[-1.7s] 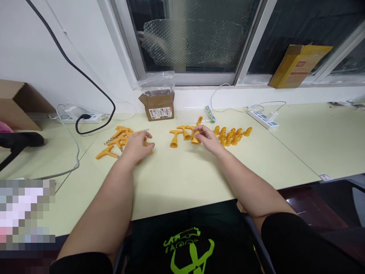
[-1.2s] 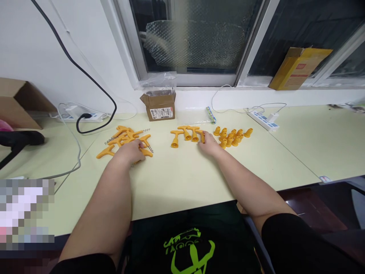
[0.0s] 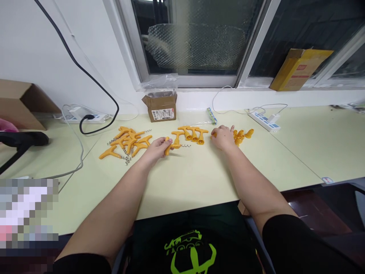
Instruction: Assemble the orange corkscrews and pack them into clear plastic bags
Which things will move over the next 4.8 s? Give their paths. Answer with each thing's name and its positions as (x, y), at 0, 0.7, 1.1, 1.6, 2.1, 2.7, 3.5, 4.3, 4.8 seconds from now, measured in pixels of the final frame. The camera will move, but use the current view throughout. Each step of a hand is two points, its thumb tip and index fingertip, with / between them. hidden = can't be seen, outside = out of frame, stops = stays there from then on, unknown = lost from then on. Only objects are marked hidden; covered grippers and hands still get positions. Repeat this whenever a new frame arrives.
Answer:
orange T-handle corkscrew: (171, 146) (166, 143) (167, 144) (171, 145) (172, 150) (171, 147) (196, 131) (192, 135) (193, 133)
orange plastic corkscrew sleeve: (215, 134) (202, 139) (196, 140) (192, 145) (191, 151) (190, 148) (200, 136) (190, 145) (190, 145)
orange T-handle corkscrew: (145, 140) (145, 140) (145, 140) (145, 140) (145, 140) (145, 140) hidden (149, 140) (148, 132)
left hand: (174, 139)/(170, 145) (174, 139)/(165, 141) (177, 141)/(168, 144) (183, 147)/(179, 147) (185, 155)/(180, 152) (184, 151)/(180, 150) (155, 145)/(153, 136) (155, 146)/(152, 145) (154, 137)/(152, 136)
right hand: (214, 136)/(211, 135) (199, 142)/(199, 138) (193, 144)/(194, 138) (188, 149)/(186, 146) (184, 148)/(185, 149) (186, 153)/(186, 146) (194, 139)/(193, 134) (190, 150)/(187, 141) (221, 131)/(222, 131)

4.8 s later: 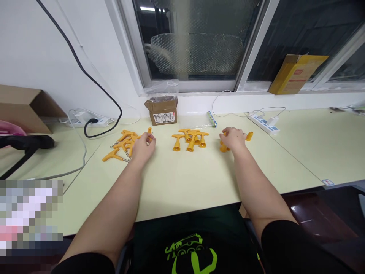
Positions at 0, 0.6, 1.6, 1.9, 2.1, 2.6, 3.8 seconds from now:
orange T-handle corkscrew: (149, 135) (162, 135) (164, 140) (167, 142) (168, 143) (173, 146) (175, 151)
orange plastic corkscrew sleeve: (225, 134) (225, 136) (206, 136) (198, 143) (198, 142) (192, 146) (193, 156)
left hand: (155, 140)/(153, 139) (168, 141)/(160, 132) (173, 142)/(167, 140) (177, 143)/(170, 141) (178, 145)/(171, 143) (183, 147)/(176, 146) (186, 156)/(179, 151)
right hand: (221, 134)/(221, 133) (228, 136)/(227, 136) (207, 137)/(206, 133) (194, 146)/(193, 140) (194, 146)/(194, 140) (187, 150)/(186, 147) (188, 152)/(186, 154)

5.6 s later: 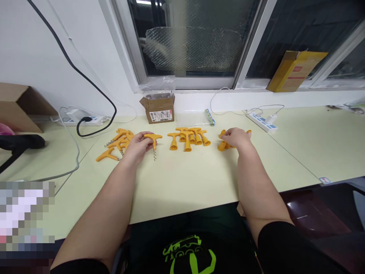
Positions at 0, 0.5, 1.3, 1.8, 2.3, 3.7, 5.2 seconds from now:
orange T-handle corkscrew: (153, 140) (161, 138) (166, 147) (169, 150) (169, 146) (168, 147) (201, 139)
orange plastic corkscrew sleeve: (222, 146) (213, 147) (197, 134) (195, 137) (186, 145) (186, 148) (202, 150)
left hand: (154, 140)/(153, 134) (161, 135)/(156, 139) (170, 144)/(165, 141) (171, 145)/(168, 143) (173, 144)/(168, 139) (181, 150)/(171, 143) (132, 151)/(131, 141)
right hand: (223, 138)/(225, 139) (213, 148)/(214, 144) (198, 137)/(198, 131) (196, 140)/(196, 134) (187, 150)/(189, 142) (186, 152)/(187, 147) (201, 148)/(200, 145)

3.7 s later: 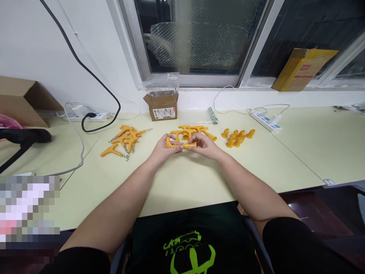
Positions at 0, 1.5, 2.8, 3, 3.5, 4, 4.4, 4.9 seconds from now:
orange T-handle corkscrew: (172, 144) (204, 137) (205, 137) (205, 137) hidden hidden hidden hidden
orange plastic corkscrew sleeve: (190, 145) (205, 148) (207, 149) (207, 149) (207, 149) (207, 149) hidden hidden
orange T-handle corkscrew: (131, 142) (131, 138) (166, 154) (168, 150) (169, 140) (169, 141) (173, 145) (174, 146)
orange plastic corkscrew sleeve: (225, 133) (225, 133) (223, 136) (223, 137) (205, 133) (196, 138) (192, 143) (193, 152)
left hand: (184, 147)/(174, 140) (135, 148)/(134, 137) (173, 145)/(170, 144) (173, 143)/(172, 146) (168, 135)/(170, 135) (167, 137)/(169, 136) (179, 140)/(175, 142) (186, 151)/(174, 145)
right hand: (189, 149)/(190, 144) (204, 146)/(202, 143) (224, 135)/(226, 134) (224, 135)/(225, 135) (206, 136)/(205, 131) (194, 143)/(193, 138) (188, 149)/(186, 142) (185, 145)/(186, 150)

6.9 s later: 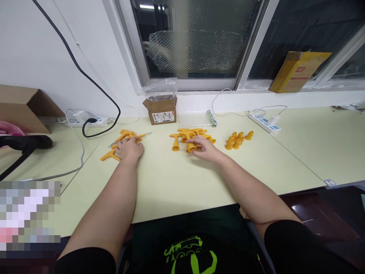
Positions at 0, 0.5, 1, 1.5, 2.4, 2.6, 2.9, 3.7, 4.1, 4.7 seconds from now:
orange T-handle corkscrew: (193, 140) (184, 132) (169, 136) (171, 138) (173, 140) (173, 140) (173, 140) (176, 140) (176, 141) (180, 143)
orange plastic corkscrew sleeve: (191, 148) (186, 148) (182, 149) (186, 146) (182, 156) (182, 158) (182, 158) (183, 158) (183, 159) (185, 162)
left hand: (143, 144)/(140, 140) (148, 138)/(145, 134) (171, 138)/(170, 139) (173, 138)/(169, 142) (172, 142)/(167, 142) (174, 142)/(169, 143) (175, 142)/(170, 143) (177, 143)/(174, 143) (177, 143)/(175, 141) (180, 145)/(177, 142)
right hand: (192, 152)/(186, 143) (188, 154)/(180, 147) (187, 156)/(179, 145) (183, 150)/(181, 143) (182, 154)/(183, 151) (180, 156)/(183, 152) (180, 157)/(182, 151) (181, 158)/(183, 153) (181, 156)/(185, 151) (180, 160)/(186, 154)

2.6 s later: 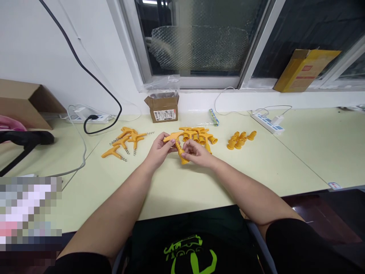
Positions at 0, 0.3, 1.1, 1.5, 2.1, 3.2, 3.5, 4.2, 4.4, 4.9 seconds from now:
orange T-handle corkscrew: (175, 139) (175, 139) (177, 139) (178, 139) (181, 142) (183, 146) stops
orange T-handle corkscrew: hidden hidden (139, 136) (139, 136) (139, 136) (139, 136) (138, 136) (152, 129) (162, 134) (165, 141)
orange plastic corkscrew sleeve: (231, 145) (231, 145) (231, 145) (231, 145) (231, 145) (231, 145) (231, 145) (231, 145) (226, 146) (221, 146)
left hand: (176, 140)/(171, 141) (177, 141)/(172, 142) (178, 141)/(175, 142) (178, 141)/(176, 139) (182, 143)/(179, 140) (142, 142)/(141, 138) (139, 139)/(138, 137) (154, 131)/(151, 130) (161, 133)/(160, 135) (166, 135)/(165, 137)
right hand: (182, 155)/(184, 151) (181, 156)/(183, 150) (182, 157)/(184, 152) (183, 155)/(187, 150) (182, 159)/(187, 153) (190, 151)/(186, 151) (218, 135)/(217, 135) (234, 141)/(233, 139) (228, 142)/(228, 139) (222, 146)/(222, 142)

